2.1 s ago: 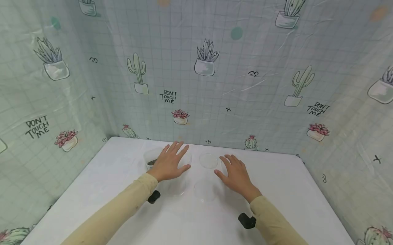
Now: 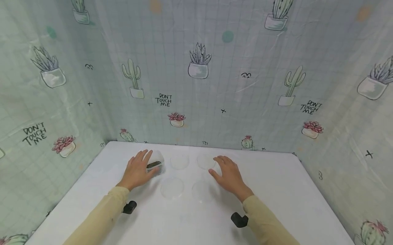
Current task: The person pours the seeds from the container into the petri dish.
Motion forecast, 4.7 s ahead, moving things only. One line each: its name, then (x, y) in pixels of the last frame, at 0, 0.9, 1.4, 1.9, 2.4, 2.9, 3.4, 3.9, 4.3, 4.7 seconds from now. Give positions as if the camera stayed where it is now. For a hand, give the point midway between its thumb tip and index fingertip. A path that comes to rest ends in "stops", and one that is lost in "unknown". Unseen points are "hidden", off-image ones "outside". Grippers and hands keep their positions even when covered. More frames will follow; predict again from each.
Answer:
right hand: (210, 166) (202, 165) (198, 164) (194, 163) (190, 163) (186, 162) (186, 162) (184, 161) stops

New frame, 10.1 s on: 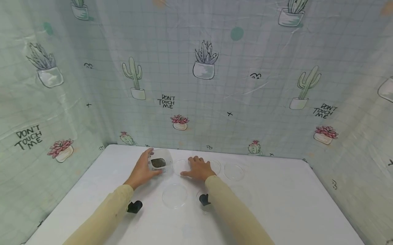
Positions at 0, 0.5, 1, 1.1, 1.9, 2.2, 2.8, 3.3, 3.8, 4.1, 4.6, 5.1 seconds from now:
small translucent plastic seed container: (160, 160) (163, 159) (164, 160) (164, 160) (166, 160) (167, 160) (168, 160) (169, 159) (170, 158) stops
left hand: (155, 160) (158, 159) (159, 159) (159, 159) (162, 158) (163, 158) (165, 157) (166, 155) (168, 155) stops

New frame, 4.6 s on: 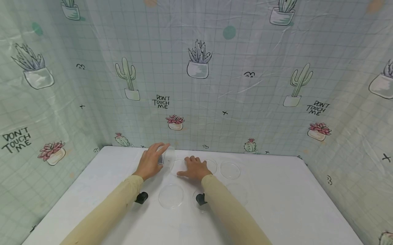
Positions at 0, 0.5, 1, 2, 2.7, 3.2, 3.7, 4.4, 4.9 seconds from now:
small translucent plastic seed container: (166, 158) (168, 157) (169, 157) (171, 157) (172, 157) (174, 157) stops
left hand: (165, 156) (166, 155) (167, 155) (170, 154) (170, 154) (171, 154) (172, 156) stops

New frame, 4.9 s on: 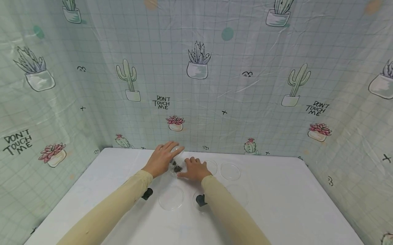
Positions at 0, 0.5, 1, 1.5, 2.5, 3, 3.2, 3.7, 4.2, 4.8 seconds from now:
small translucent plastic seed container: (176, 157) (177, 156) (178, 156) (178, 156) (171, 155) (168, 155) (166, 155) (161, 155) (156, 157) (154, 160)
left hand: (175, 155) (176, 153) (177, 154) (177, 154) (167, 153) (163, 154) (161, 154) (157, 155) (151, 157) (148, 159)

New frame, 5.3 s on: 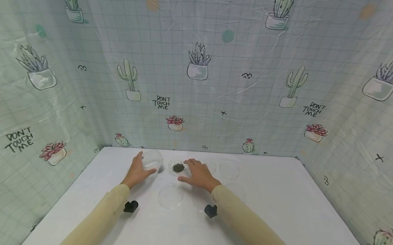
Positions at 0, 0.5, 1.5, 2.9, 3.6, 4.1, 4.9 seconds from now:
clear round petri dish lid: (170, 196) (170, 196) (170, 196) (170, 196) (173, 191) (176, 187) (178, 183)
left hand: (146, 161) (150, 158) (158, 161) (159, 162) (160, 162) (158, 159) (155, 158)
right hand: (180, 171) (180, 173) (171, 186) (168, 197) (172, 191) (174, 186) (176, 182)

